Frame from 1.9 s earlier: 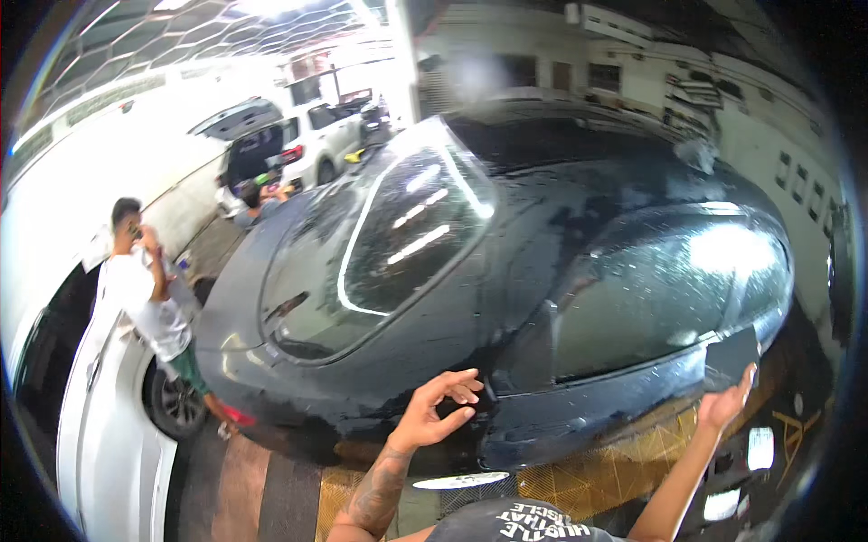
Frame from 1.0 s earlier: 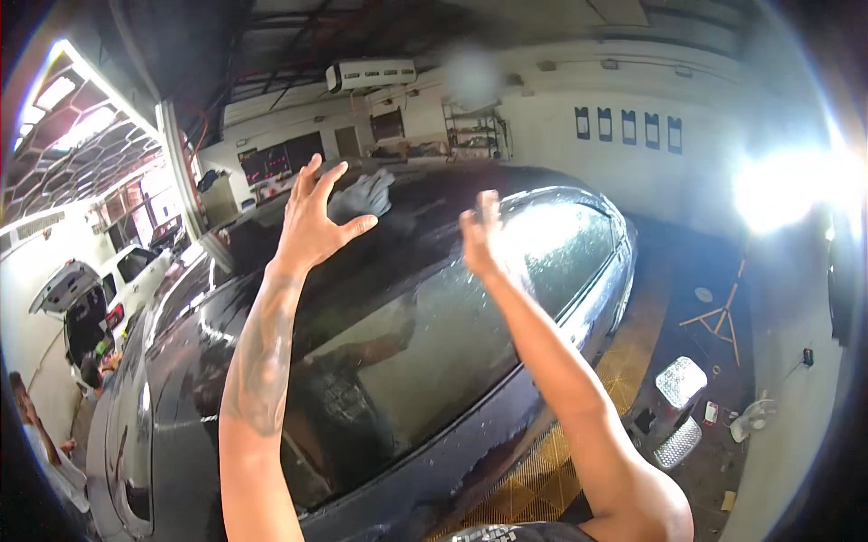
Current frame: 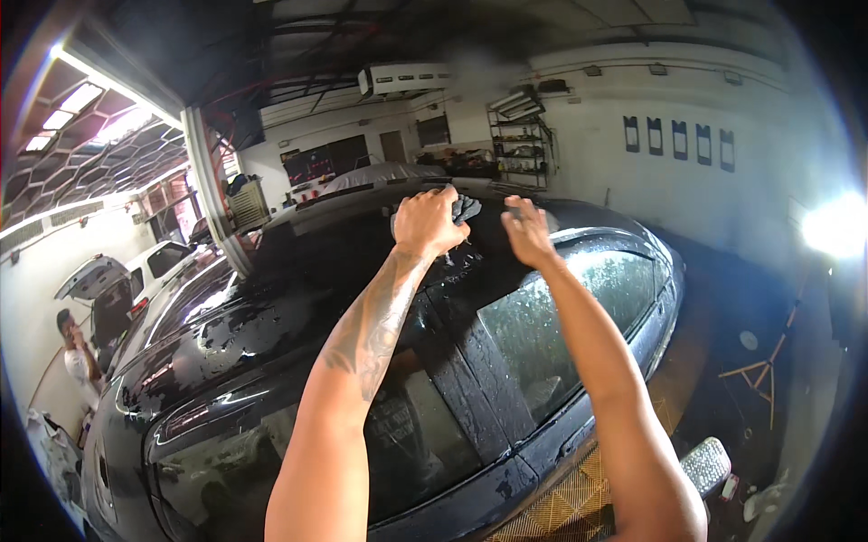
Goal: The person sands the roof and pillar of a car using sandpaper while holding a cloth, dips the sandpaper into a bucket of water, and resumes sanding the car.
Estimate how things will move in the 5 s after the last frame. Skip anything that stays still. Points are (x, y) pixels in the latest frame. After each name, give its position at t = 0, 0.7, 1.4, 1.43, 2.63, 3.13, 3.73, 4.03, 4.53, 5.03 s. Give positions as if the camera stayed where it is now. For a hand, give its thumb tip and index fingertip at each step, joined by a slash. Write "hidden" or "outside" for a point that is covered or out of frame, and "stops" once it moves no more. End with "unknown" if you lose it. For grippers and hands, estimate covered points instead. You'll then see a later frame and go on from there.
dark gray sandpaper sheet: (534, 221) (408, 248) (429, 234) (410, 240) (411, 242) (455, 244) (385, 279) (429, 263) (419, 269) (456, 248)
blue-gray cloth: (452, 213) (274, 239) stops
left hand: (460, 225)/(449, 200) (288, 250)/(266, 228) (281, 256)/(260, 236) stops
right hand: (505, 226)/(503, 216) (410, 276)/(380, 252) (448, 247)/(420, 240) (438, 250)/(415, 243) (435, 251)/(411, 246) (459, 272)/(432, 244) (415, 311)/(380, 272) (447, 292)/(421, 250) (439, 303)/(405, 267) (454, 282)/(426, 252)

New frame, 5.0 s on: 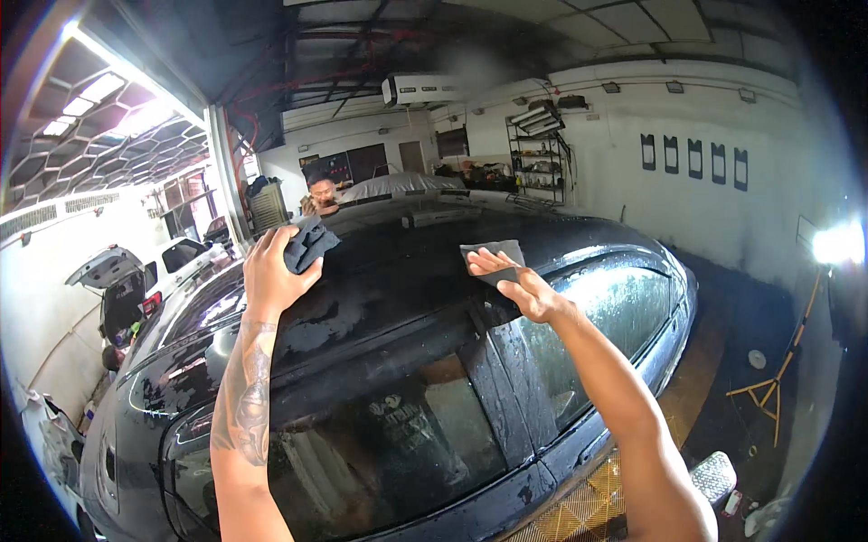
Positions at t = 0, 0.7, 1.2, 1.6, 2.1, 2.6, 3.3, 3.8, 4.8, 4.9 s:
dark gray sandpaper sheet: (492, 262) (512, 256) (556, 240) (548, 239) (538, 247) (580, 238) (588, 229) (528, 233) (543, 246) (523, 249)
blue-gray cloth: (305, 245) (467, 238) (387, 229) (390, 228) (444, 253) (537, 232) (436, 219) (435, 219) (451, 218) (453, 216)
left hand: (317, 260)/(297, 233) (472, 247)/(464, 226) (395, 244)/(377, 216) (391, 245)/(377, 217) (432, 275)/(463, 239) (536, 233)/(539, 219) (438, 226)/(430, 207) (441, 226)/(434, 205) (455, 226)/(448, 205) (456, 226)/(448, 204)
right hand: (489, 294)/(463, 264) (494, 264)/(494, 237) (520, 241)/(521, 233) (514, 237)/(522, 225) (514, 244)/(516, 234) (559, 227)/(553, 222) (589, 238)/(567, 229) (561, 238)/(532, 236) (560, 280)/(526, 268) (541, 292)/(505, 277)

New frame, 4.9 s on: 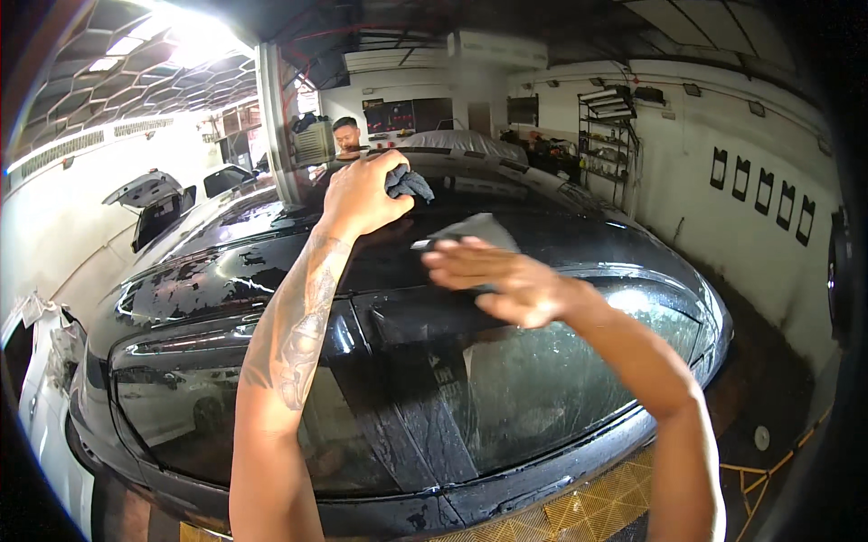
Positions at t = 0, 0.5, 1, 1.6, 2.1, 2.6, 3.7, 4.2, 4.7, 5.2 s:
dark gray sandpaper sheet: (468, 244) (504, 243) (568, 247) (613, 236) (592, 225) (507, 221) (578, 234) (431, 245) (424, 248) (604, 241)
blue-gray cloth: (401, 184) (397, 185) (504, 222) (401, 190) (372, 189) (372, 187) (377, 186) (397, 186) (391, 184) (392, 191)
left hand: (401, 197)/(398, 169) (396, 197)/(397, 170) (497, 228)/(518, 206) (407, 195)/(407, 178) (371, 196)/(370, 178) (373, 197)/(373, 176) (377, 196)/(378, 174) (397, 197)/(393, 174) (391, 194)/(388, 171) (384, 202)/(391, 176)
right hand: (478, 308)/(434, 277) (519, 293)/(488, 249) (577, 287)/(556, 252) (613, 253)/(587, 229) (598, 233)/(565, 221) (537, 232)/(510, 224) (583, 254)/(550, 237) (456, 298)/(415, 268) (456, 301)/(412, 275) (562, 248)/(567, 235)

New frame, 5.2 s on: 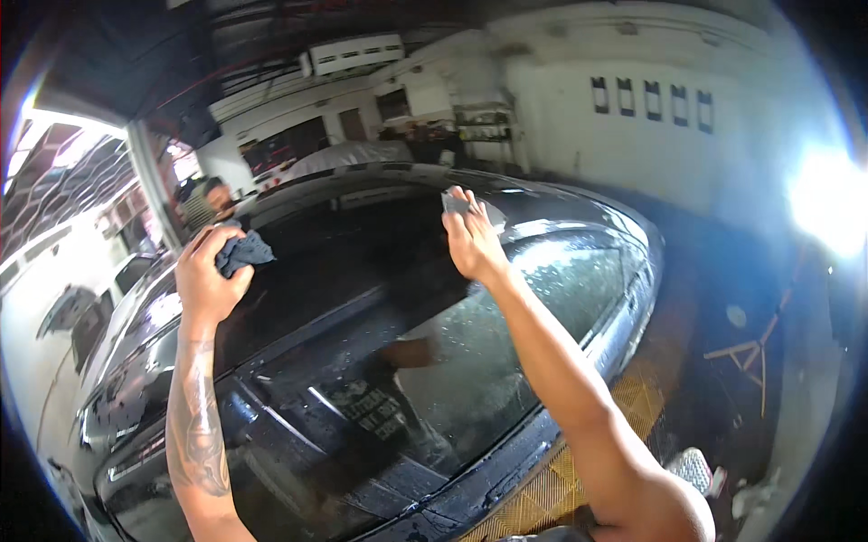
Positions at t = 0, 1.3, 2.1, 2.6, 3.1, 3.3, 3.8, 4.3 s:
dark gray sandpaper sheet: (473, 214) (525, 200) (498, 196) (471, 201) (496, 201) (544, 196) (491, 205) (459, 217)
blue-gray cloth: (241, 252) (433, 186) (393, 185) (398, 184) (394, 187) (397, 188) (401, 182) (406, 182)
left hand: (238, 265)/(235, 238) (447, 191)/(435, 180) (407, 191)/(388, 182) (410, 187)/(392, 178) (411, 191)/(393, 179) (411, 191)/(394, 180) (417, 187)/(399, 177) (422, 188)/(402, 176)
right hand: (430, 239)/(432, 223) (540, 220)/(510, 200) (519, 213)/(476, 209) (504, 218)/(461, 213) (531, 214)/(494, 202) (562, 203)/(528, 191) (525, 233)/(482, 209) (509, 254)/(462, 241)

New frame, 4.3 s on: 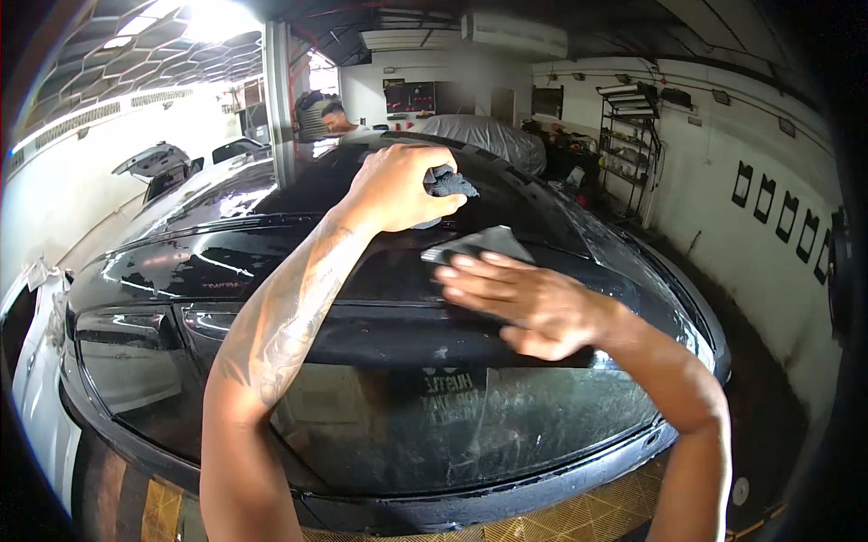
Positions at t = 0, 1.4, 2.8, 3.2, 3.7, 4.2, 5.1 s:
dark gray sandpaper sheet: (477, 259) (489, 260) (649, 303) (654, 301) (578, 267) (568, 271) (621, 285)
blue-gray cloth: (443, 186) (438, 187) (420, 197) (434, 195) (435, 195) (438, 201) (466, 208)
left hand: (459, 200)/(443, 176) (460, 202)/(444, 178) (439, 203)/(427, 182) (450, 203)/(438, 183) (452, 209)/(443, 183) (456, 217)/(449, 191) (484, 225)/(477, 197)
right hand: (515, 336)/(465, 289) (495, 338)/(458, 272) (655, 318)/(635, 284) (659, 318)/(636, 285) (599, 309)/(571, 269) (591, 319)/(557, 274) (618, 293)/(619, 265)

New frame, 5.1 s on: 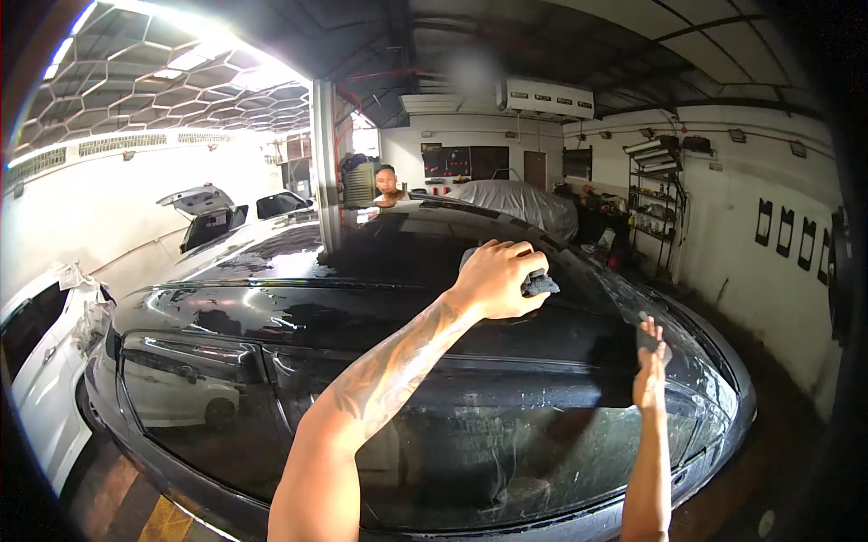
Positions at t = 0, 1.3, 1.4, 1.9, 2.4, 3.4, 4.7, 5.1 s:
dark gray sandpaper sheet: (651, 341) (669, 352) (651, 344) (679, 352) (663, 346) (659, 347) (700, 541) (714, 392)
blue-gray cloth: (529, 283) (581, 283) (582, 285) (597, 291) (613, 312) (597, 321) (717, 414) (680, 376)
left hand: (543, 297)/(538, 274) (585, 297)/(583, 279) (584, 298)/(583, 280) (599, 304)/(595, 283) (609, 323)/(613, 299) (600, 354)/(607, 318) (705, 444)/(712, 439) (678, 400)/(686, 381)
right hand: (649, 348)/(649, 324) (653, 345)/(658, 333) (640, 347)/(646, 334) (660, 344)/(664, 331) (652, 356)/(654, 339) (647, 353)/(650, 338) outside (706, 423)/(712, 393)

